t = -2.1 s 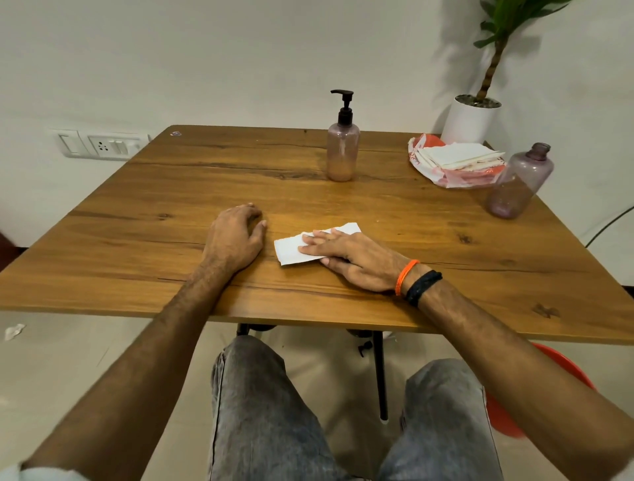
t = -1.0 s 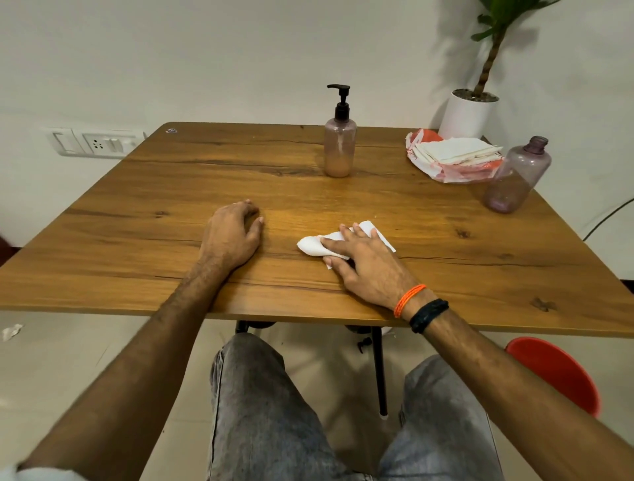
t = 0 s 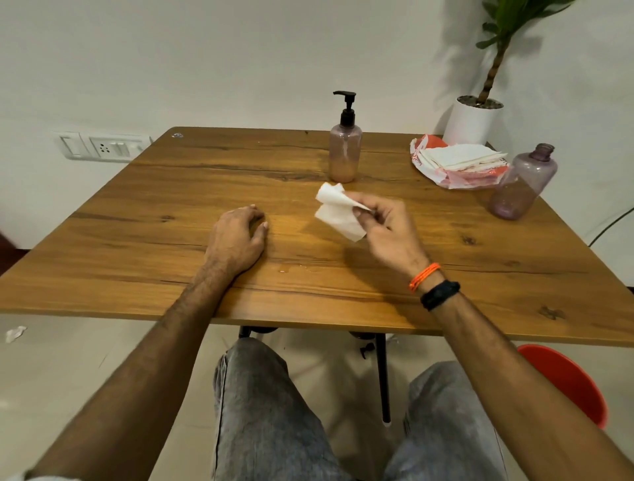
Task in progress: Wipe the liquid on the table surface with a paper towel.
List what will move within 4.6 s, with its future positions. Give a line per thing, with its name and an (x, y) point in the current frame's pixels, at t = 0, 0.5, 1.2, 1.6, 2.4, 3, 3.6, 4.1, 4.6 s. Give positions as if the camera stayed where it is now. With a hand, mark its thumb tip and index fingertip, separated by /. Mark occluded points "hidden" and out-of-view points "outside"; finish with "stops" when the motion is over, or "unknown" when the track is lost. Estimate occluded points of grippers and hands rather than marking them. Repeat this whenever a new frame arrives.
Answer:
white paper towel: (340, 210) (318, 227) (318, 249) (289, 249) (303, 273) (318, 270) (328, 295) (292, 263) (361, 286)
right hand: (358, 213)/(343, 192) (332, 242)/(302, 226) (348, 246)/(314, 237) (313, 260)/(276, 252) (325, 284)/(288, 270) (349, 267)/(313, 264) (358, 310)/(315, 313) (314, 272)/(280, 262) (394, 289)/(350, 292)

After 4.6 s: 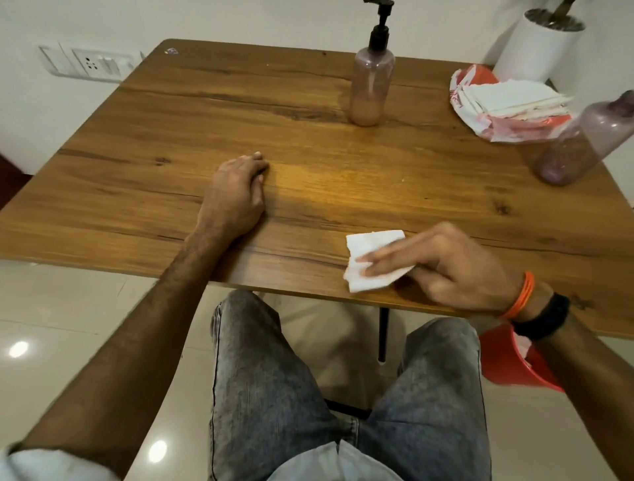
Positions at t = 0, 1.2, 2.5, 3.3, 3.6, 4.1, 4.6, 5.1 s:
white paper towel: (374, 260) (333, 143) (337, 164) (335, 173) (337, 171) (370, 138) (382, 155) (320, 193)
left hand: (260, 179)/(264, 164) (328, 140)/(310, 128) (331, 167)/(316, 145) (334, 169)/(314, 154) (333, 169)/(311, 149) (275, 169)/(271, 148) (263, 182)/(261, 166) (261, 182)/(260, 166)
right hand: (411, 266)/(361, 265) (350, 194)/(356, 164) (344, 165)/(348, 145) (346, 180)/(354, 144) (344, 171)/(344, 152) (389, 149)/(366, 123) (380, 180)/(372, 146) (345, 213)/(308, 189)

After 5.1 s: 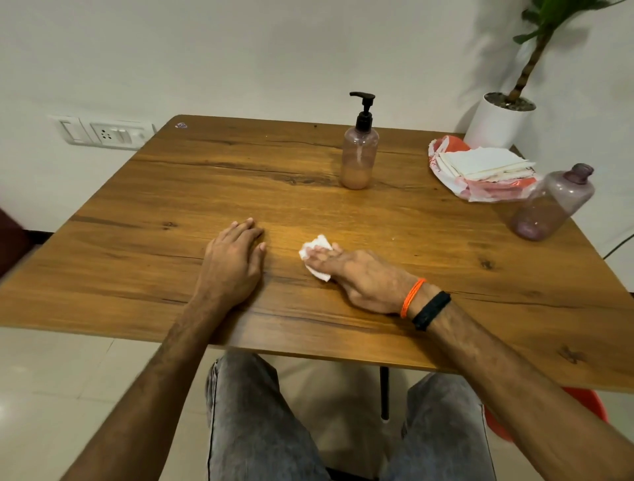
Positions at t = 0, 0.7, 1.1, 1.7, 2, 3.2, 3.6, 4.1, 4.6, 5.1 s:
white paper towel: (317, 255) (340, 218) (292, 264) (316, 203) (295, 233) (319, 280) (372, 222) (351, 265) (377, 249) (367, 258)
right hand: (341, 273)/(306, 251) (355, 239)/(329, 212) (314, 267)/(281, 250) (325, 221)/(306, 197) (317, 251)/(281, 231) (335, 282)/(305, 261) (387, 243)/(360, 221) (367, 268)/(342, 246) (392, 273)/(363, 244) (382, 262)/(361, 235)

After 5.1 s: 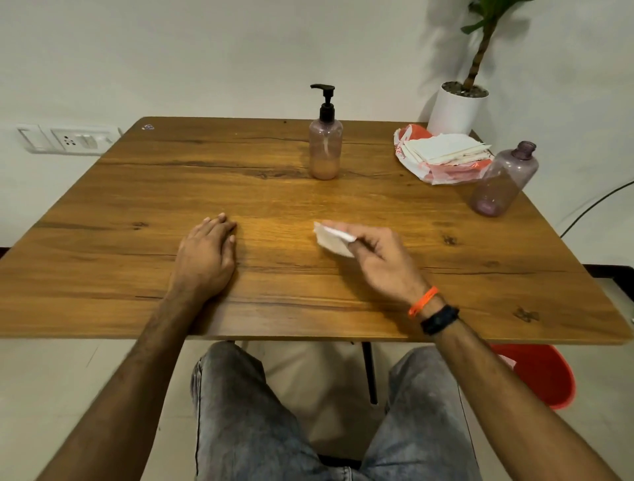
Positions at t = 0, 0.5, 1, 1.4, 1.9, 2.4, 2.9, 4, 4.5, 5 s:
white paper towel: (335, 239) (318, 253) (325, 209) (304, 231) (301, 197) (262, 262) (271, 200) (282, 271) (267, 263) (262, 278)
left hand: (231, 239)/(232, 222) (231, 238)/(232, 220) (231, 239)/(232, 221) (232, 238)/(233, 222) (231, 237)/(233, 222) (230, 238)/(231, 221) (229, 236)/(232, 218) (228, 251)/(229, 233) (225, 256)/(228, 238) (224, 255)/(226, 236)
right hand: (349, 242)/(327, 218) (332, 277)/(301, 248) (338, 212)/(317, 192) (315, 255)/(287, 228) (312, 199)/(292, 184) (277, 281)/(242, 270) (281, 207)/(258, 200) (299, 289)/(267, 273) (283, 253)/(257, 240) (278, 296)/(254, 284)

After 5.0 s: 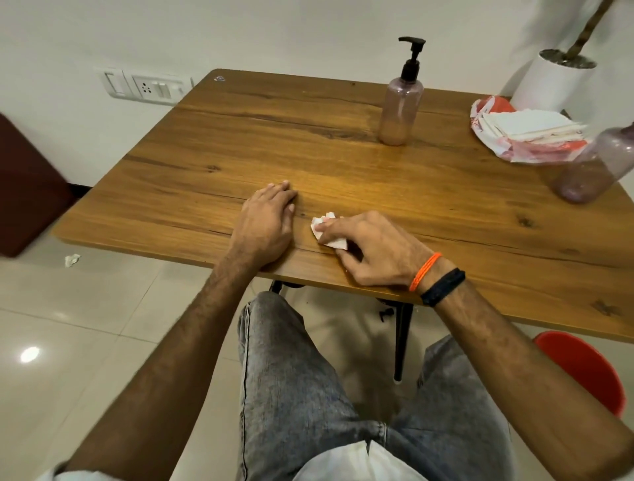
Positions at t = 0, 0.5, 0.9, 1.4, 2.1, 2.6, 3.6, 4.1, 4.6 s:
white paper towel: (329, 230) (321, 220) (332, 229) (318, 221) (310, 224) (324, 215) (330, 299) (343, 269) (368, 240)
right hand: (343, 249)/(320, 236) (346, 225)/(323, 218) (348, 249)/(326, 218) (350, 236)/(309, 214) (342, 235)/(305, 224) (361, 229)/(325, 213) (376, 313)/(335, 300) (383, 300)/(342, 270) (402, 265)/(365, 237)

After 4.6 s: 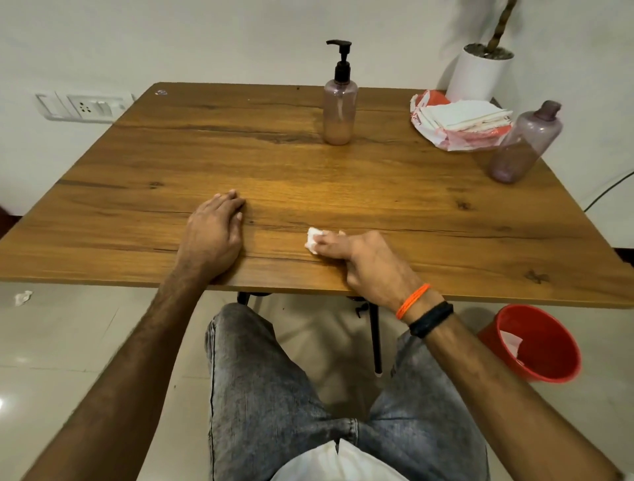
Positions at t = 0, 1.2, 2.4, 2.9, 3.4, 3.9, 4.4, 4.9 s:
white paper towel: (315, 240) (373, 219) (384, 218) (300, 272) (354, 200) (377, 167) (309, 192) (291, 198)
left hand: (240, 217)/(241, 197) (270, 221)/(272, 203) (270, 222)/(271, 204) (268, 222)/(270, 205) (270, 221)/(271, 202) (268, 222)/(270, 203) (266, 218)/(267, 199) (236, 204)/(234, 190)
right hand: (350, 260)/(312, 237) (400, 240)/(370, 215) (417, 248)/(390, 217) (337, 291)/(297, 267) (372, 226)/(346, 200) (394, 186)/(374, 166) (341, 206)/(316, 187) (311, 223)/(285, 207)

